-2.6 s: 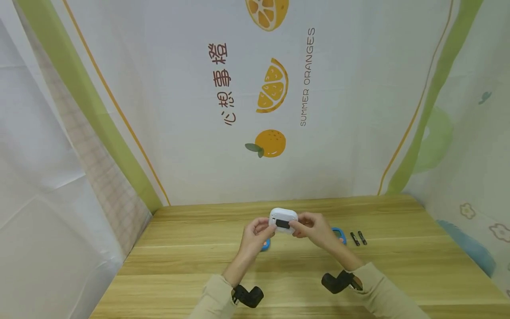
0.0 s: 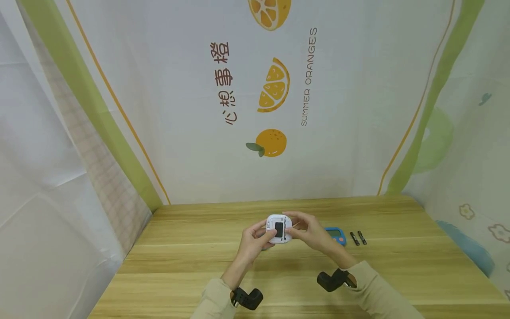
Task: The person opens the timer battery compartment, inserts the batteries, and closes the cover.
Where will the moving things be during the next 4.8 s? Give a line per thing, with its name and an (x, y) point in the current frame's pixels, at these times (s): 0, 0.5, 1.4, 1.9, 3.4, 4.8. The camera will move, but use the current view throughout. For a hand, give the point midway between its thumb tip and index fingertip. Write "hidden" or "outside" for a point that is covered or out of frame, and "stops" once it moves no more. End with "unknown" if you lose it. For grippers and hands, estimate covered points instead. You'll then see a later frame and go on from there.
white battery cover: (288, 229) (290, 230) (295, 265) (293, 270) stops
left hand: (269, 226) (269, 228) (262, 231) stops
right hand: (281, 223) (284, 225) (287, 262) (288, 268) (361, 235) (359, 238)

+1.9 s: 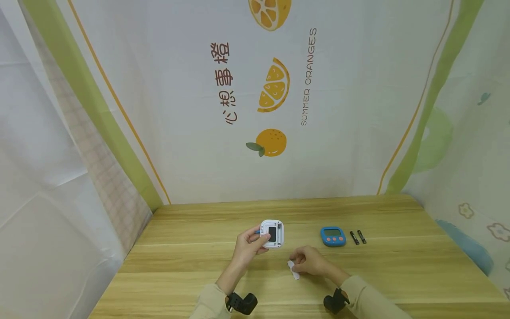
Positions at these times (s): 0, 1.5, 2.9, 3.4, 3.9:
right hand: (288, 267) (361, 235) (358, 237) (362, 240) (363, 236)

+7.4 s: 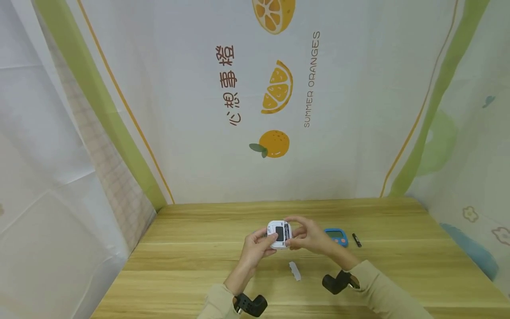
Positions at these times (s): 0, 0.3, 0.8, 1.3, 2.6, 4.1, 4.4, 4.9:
white battery cover: (295, 270) (295, 270) (295, 270) (295, 271) (299, 267) (284, 234) stops
right hand: (281, 233) (282, 234) (289, 244) (290, 265) (292, 264) (281, 229) stops

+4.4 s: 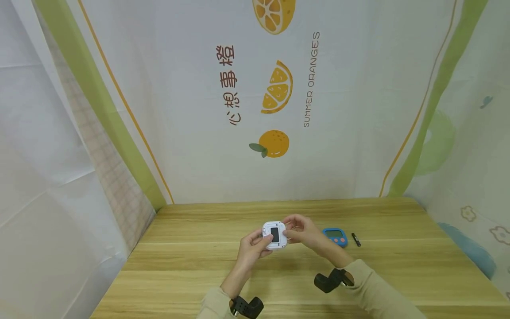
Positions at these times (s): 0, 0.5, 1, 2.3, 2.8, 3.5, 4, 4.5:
white digital timer: (274, 235) (276, 236) (280, 237) (279, 233) (279, 231) (279, 232) (286, 236) (292, 232)
left hand: (266, 233) (268, 234) (273, 236) (268, 236) (270, 232) (271, 232) (277, 237) (283, 236)
right hand: (278, 229) (281, 231) (284, 234) (281, 232) (281, 234) (284, 233) (287, 237) (292, 233)

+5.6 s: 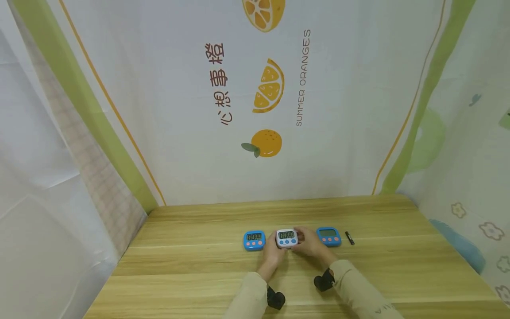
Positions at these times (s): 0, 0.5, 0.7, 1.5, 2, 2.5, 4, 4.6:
blue digital timer: (329, 237) (329, 237) (329, 237) (328, 236) (327, 240) (325, 236) (287, 225) (283, 217)
left hand: (277, 241) (285, 228) (298, 228) (320, 242) (318, 244) (316, 240) (275, 226) (272, 222)
right hand: (289, 239) (313, 222) (324, 223) (329, 235) (329, 240) (331, 236) (293, 225) (289, 222)

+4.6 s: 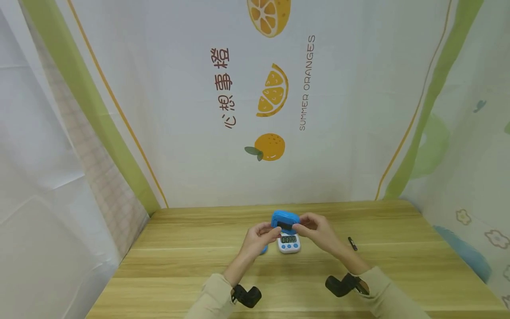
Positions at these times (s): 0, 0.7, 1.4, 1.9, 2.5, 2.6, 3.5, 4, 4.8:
blue digital timer: (285, 222) (282, 223) (279, 227) (280, 229) (281, 232) (281, 232) (275, 234) stops
blue battery cover: hidden hidden (288, 226) (289, 229) (290, 233) (290, 233) (298, 227) (299, 267) (298, 280)
left hand: (275, 226) (270, 227) (267, 221) (269, 225) (269, 226) (271, 226) (264, 228) stops
right hand: (291, 226) (286, 223) (283, 223) (282, 225) (283, 227) (283, 227) (293, 224) (291, 263) (295, 268)

